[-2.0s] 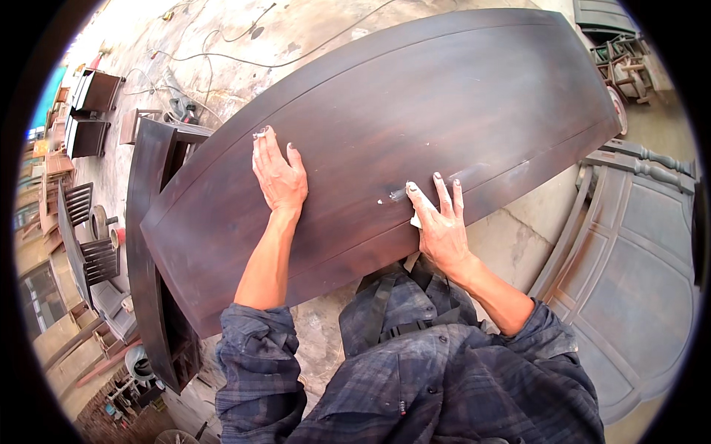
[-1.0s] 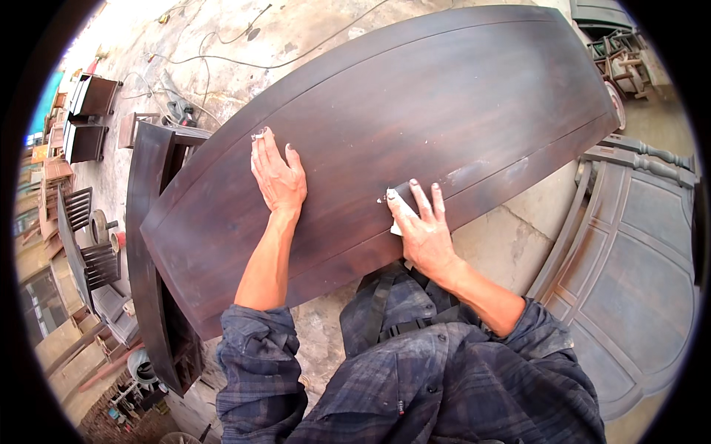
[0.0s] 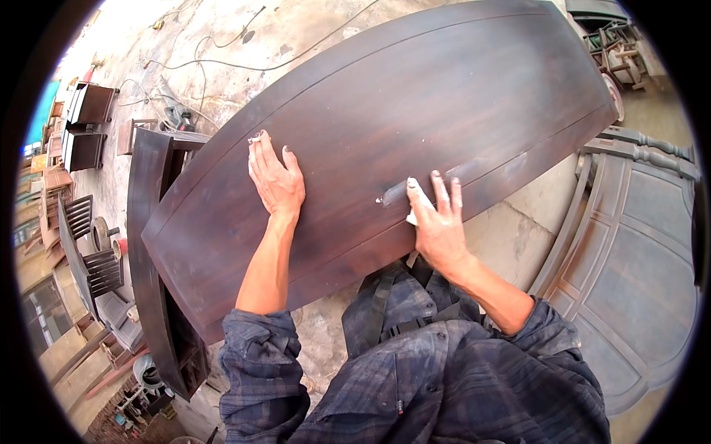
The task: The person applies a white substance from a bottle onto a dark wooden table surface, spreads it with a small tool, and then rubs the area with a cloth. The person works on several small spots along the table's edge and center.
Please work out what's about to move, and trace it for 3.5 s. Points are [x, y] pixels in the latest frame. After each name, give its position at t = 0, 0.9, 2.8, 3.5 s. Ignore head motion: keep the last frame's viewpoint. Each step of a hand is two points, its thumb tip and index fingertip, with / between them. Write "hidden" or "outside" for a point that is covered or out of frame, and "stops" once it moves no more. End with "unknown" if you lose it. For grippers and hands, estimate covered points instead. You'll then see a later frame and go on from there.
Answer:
folded white sandpaper: [413, 216] [430, 204] [390, 218] [467, 191]
right hand: [417, 219]/[408, 189] [438, 207]/[431, 177] [390, 224]/[386, 189] [467, 191]/[472, 162]

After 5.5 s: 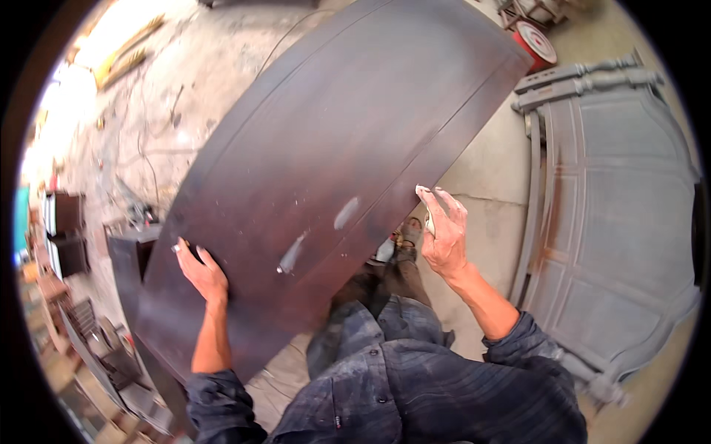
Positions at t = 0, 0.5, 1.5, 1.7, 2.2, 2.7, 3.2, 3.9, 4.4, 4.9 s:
folded white sandpaper: [429, 222] [412, 209] [401, 213] [395, 216] [393, 217] [397, 209] [405, 204] [391, 230] [340, 154] [426, 78]
right hand: [430, 223]/[423, 191] [414, 210]/[406, 180] [406, 212]/[404, 181] [400, 214]/[400, 184] [403, 215]/[399, 185] [399, 210]/[400, 180] [408, 209]/[405, 180] [397, 224]/[393, 196] [355, 154]/[350, 115] [414, 94]/[418, 64]

